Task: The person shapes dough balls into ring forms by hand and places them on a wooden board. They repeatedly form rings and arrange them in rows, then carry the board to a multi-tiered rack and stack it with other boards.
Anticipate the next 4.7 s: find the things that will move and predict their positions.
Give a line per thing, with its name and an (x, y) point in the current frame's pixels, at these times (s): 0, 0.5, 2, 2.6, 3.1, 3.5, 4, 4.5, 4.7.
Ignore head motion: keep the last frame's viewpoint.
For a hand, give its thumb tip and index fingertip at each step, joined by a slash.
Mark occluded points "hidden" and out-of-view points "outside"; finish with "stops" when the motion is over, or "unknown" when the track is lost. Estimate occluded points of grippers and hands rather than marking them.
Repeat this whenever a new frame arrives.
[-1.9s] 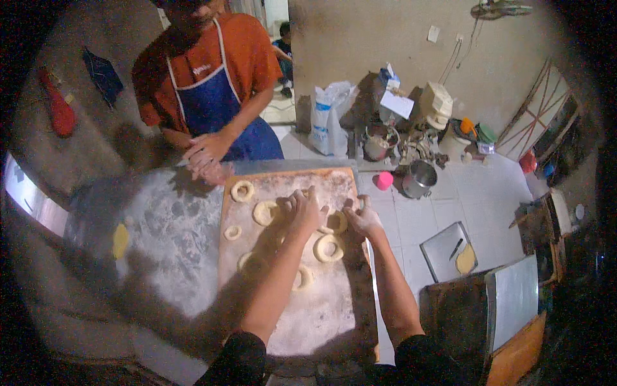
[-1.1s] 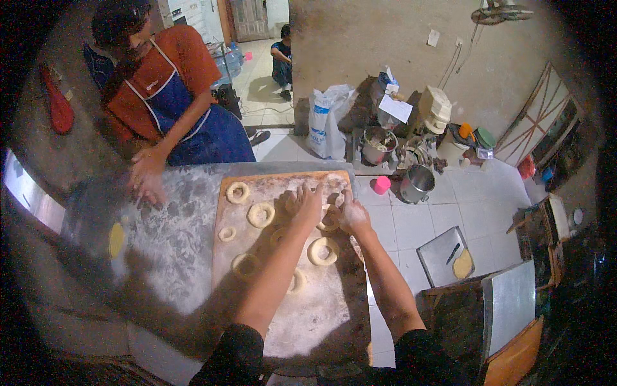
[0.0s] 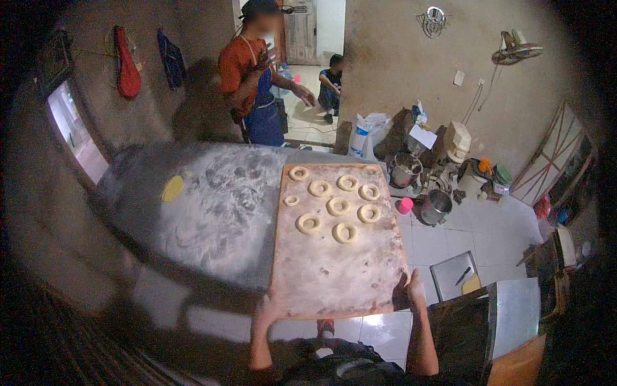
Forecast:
floured wooden board: (337, 236) (305, 243) outside outside (147, 371) (151, 373) (143, 377) (148, 378) (163, 376)
left hand: (285, 301)/(269, 292) (274, 328)/(264, 326) outside outside outside outside outside outside outside
right hand: (412, 272)/(409, 281) (396, 260)/(407, 250) (109, 347)/(122, 353) (135, 340)/(134, 336) (156, 288)/(159, 290) (159, 295)/(160, 293) (146, 305)/(147, 301) (130, 311)/(130, 307) (126, 312)/(124, 307)

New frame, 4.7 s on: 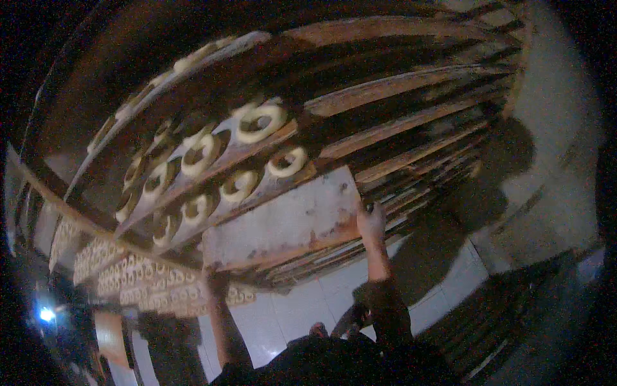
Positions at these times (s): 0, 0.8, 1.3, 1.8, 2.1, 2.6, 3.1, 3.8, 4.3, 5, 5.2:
floured wooden board: (277, 214) (276, 243) hidden hidden hidden hidden hidden hidden hidden hidden hidden
left hand: (220, 268)/(219, 261) (214, 276)/(213, 267) (391, 275)/(399, 266) (437, 333)/(445, 331) (442, 329)/(449, 328) (447, 357)/(447, 364) (449, 308)/(445, 311) (482, 312)/(475, 316) (510, 294)/(502, 300) (500, 305)/(492, 313) (493, 306)/(484, 315)
right hand: (352, 204)/(368, 197) (348, 204)/(364, 196) (367, 227)/(378, 218) (415, 362)/(427, 358) outside/(432, 384) (429, 381)/(442, 374) (453, 347)/(458, 347) (482, 320)/(488, 319) (494, 305)/(495, 312) (489, 311)/(488, 316) (480, 314)/(480, 319)

